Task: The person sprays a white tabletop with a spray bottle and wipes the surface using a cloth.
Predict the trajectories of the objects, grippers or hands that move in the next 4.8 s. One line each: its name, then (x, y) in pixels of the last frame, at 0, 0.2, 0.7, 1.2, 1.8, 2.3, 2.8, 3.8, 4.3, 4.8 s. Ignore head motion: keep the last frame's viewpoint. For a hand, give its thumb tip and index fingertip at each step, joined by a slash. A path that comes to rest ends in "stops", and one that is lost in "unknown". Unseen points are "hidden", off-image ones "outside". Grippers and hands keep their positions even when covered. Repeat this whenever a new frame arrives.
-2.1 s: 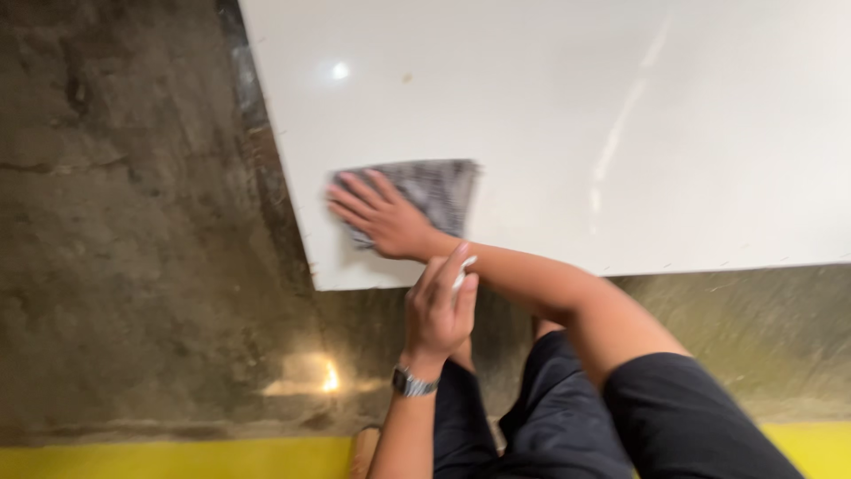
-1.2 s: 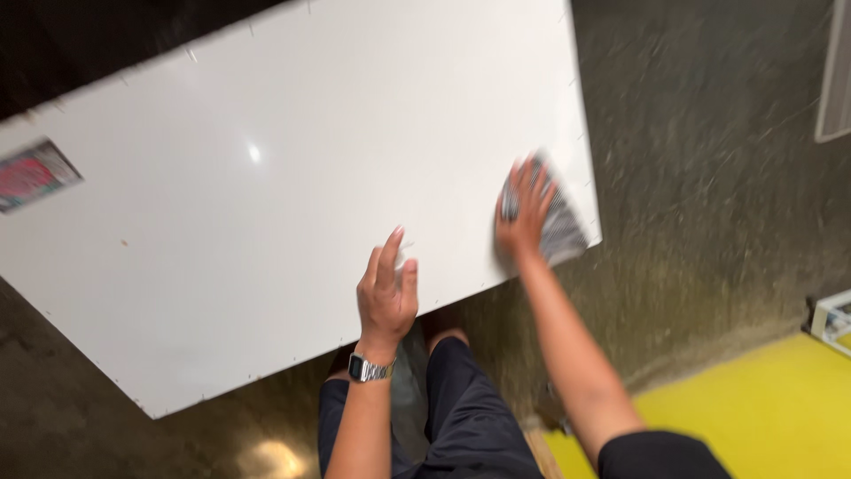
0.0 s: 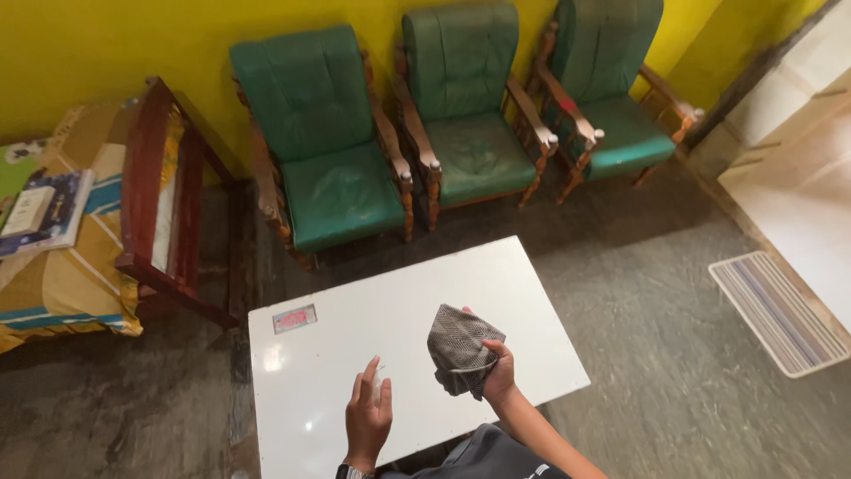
gray zigzag-patterned cloth: (463, 350) (455, 347) (441, 351) (442, 338) (476, 292) (512, 297) (566, 342) (558, 358) (555, 355) (548, 355)
small clear spray bottle: (379, 383) (368, 379) (361, 376) (379, 380) (467, 373) (529, 407) (457, 347) (432, 333) (422, 327) (472, 316)
left hand: (385, 382)/(374, 355) (376, 377)/(363, 351) (370, 373)/(358, 349) (388, 377)/(377, 349) (477, 377)/(468, 347) (539, 411)/(542, 382) (460, 340)/(448, 322) (493, 315)/(486, 294) (423, 320)/(418, 312) (473, 318)/(466, 300)
right hand: (485, 341)/(465, 308) (476, 338)/(455, 306) (458, 343)/(437, 313) (451, 333)/(436, 302) (485, 303)/(474, 255) (538, 294)/(521, 258) (596, 332)/(578, 307) (583, 347)/(568, 328) (578, 345)/(564, 327) (571, 343)/(556, 325)

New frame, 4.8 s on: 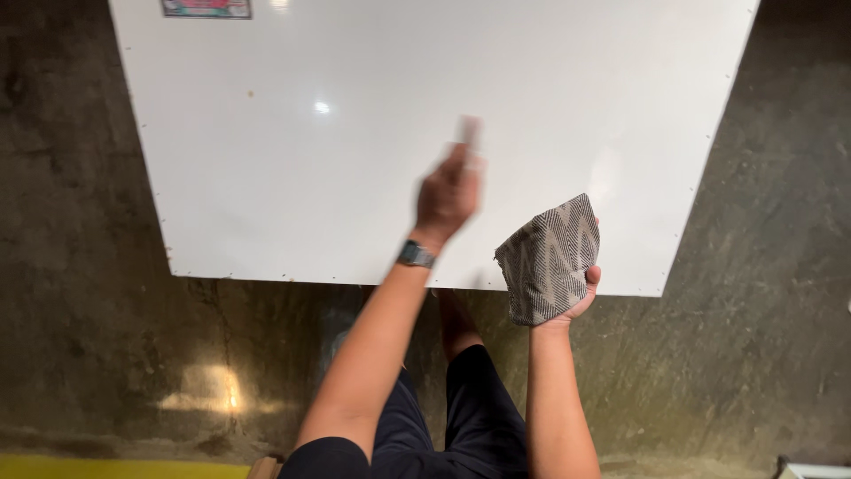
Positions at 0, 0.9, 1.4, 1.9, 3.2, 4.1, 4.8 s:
gray zigzag-patterned cloth: (549, 259) (573, 280) (680, 251) (380, 141) (389, 31) (225, 183) (240, 145)
small clear spray bottle: (468, 160) (503, 194) (439, 201) (338, 227) (212, 142) hidden (179, 133)
left hand: (469, 161)/(472, 128) (528, 165)/(535, 137) (456, 194)/(458, 168) (356, 222)/(349, 197) (230, 139)/(214, 106) (197, 127)/(185, 93) (198, 138)/(174, 96)
right hand: (594, 265)/(592, 223) (618, 295)/(623, 253) (661, 237)/(691, 213) (330, 150)/(314, 107) (356, 34)/outside (223, 248)/(180, 225) (225, 183)/(167, 165)

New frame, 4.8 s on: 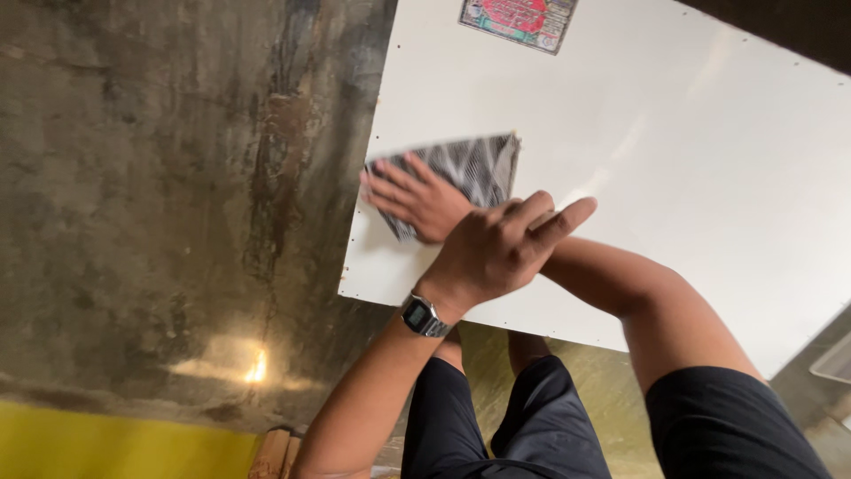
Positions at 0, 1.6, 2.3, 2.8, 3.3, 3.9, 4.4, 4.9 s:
gray zigzag-patterned cloth: (449, 180) hidden (732, 289) (592, 179) (746, 237) (709, 298) (611, 177) (659, 207)
small clear spray bottle: (543, 222) (712, 281) (745, 313) hidden hidden hidden (642, 277) (498, 256)
left hand: (546, 226)/(589, 197) (709, 277)/(743, 259) (739, 309)/(779, 296) (735, 288)/(780, 268) (746, 322)/(783, 309) (723, 326)/(753, 312) (645, 272)/(673, 249) (489, 250)/(501, 219)

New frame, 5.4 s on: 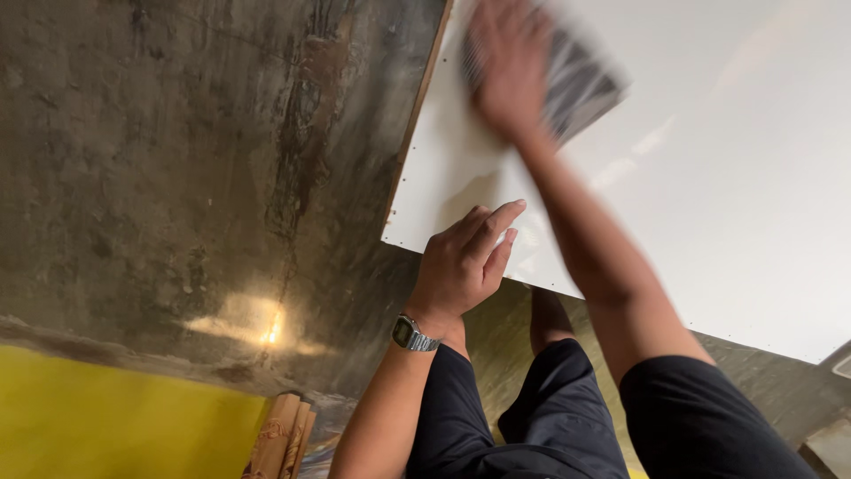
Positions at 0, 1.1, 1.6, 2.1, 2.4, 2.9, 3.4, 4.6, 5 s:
gray zigzag-patterned cloth: (548, 73) (496, 115) (668, 198) (790, 256) (753, 354) (772, 277) (560, 89) (849, 265) (677, 225)
small clear spray bottle: (501, 239) hidden (599, 275) (737, 353) (772, 392) (676, 347) (543, 285) hidden hidden
left hand: (510, 233)/(519, 199) (529, 249)/(540, 219) (605, 272)/(629, 248) (735, 347)/(772, 338) (768, 390)/(806, 382) (721, 343)/(760, 330) (550, 277)/(570, 250) (849, 321)/outside (811, 308)/outside
right hand: (497, 80)/(484, 12) (445, 123)/(415, 67) unknown

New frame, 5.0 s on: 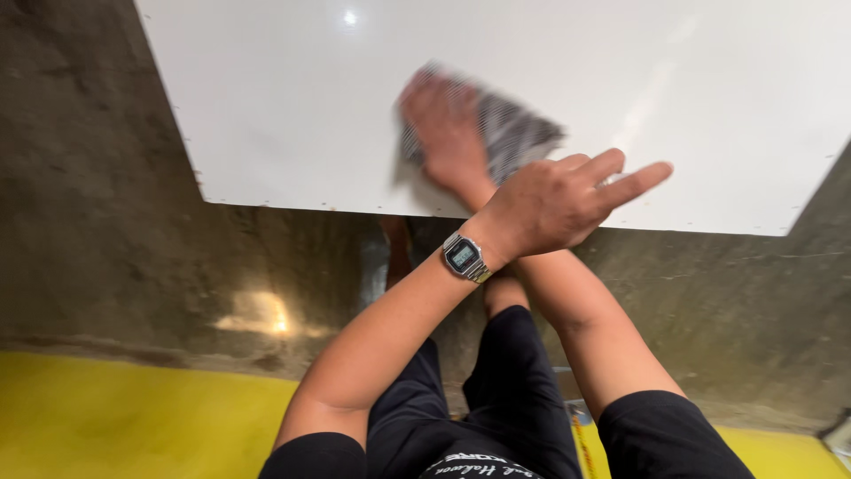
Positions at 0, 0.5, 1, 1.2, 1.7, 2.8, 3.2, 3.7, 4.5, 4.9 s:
gray zigzag-patterned cloth: (479, 130) (667, 166) (736, 189) (738, 191) (751, 200) (768, 197) stops
small clear spray bottle: hidden (593, 193) (668, 197) (688, 206) (694, 212) (694, 224) (689, 221) (690, 225) (776, 375) (776, 375)
left hand: (597, 183)/(665, 163) (588, 202)/(597, 148) (659, 203)/(674, 176) (676, 209)/(694, 184) (682, 212)/(702, 192) (675, 232)/(707, 192) (695, 223)/(720, 196) (690, 235)/(714, 190) (561, 420)/(582, 389) outside
right hand: (435, 140)/(405, 89) (592, 123)/(653, 85) (671, 117)/(726, 100) (651, 134)/(709, 111) (683, 129)/(731, 107) (669, 207)/(714, 187) (657, 216)/(685, 197) (659, 210)/(681, 198) (655, 391)/(765, 373) (415, 449)/(451, 417)

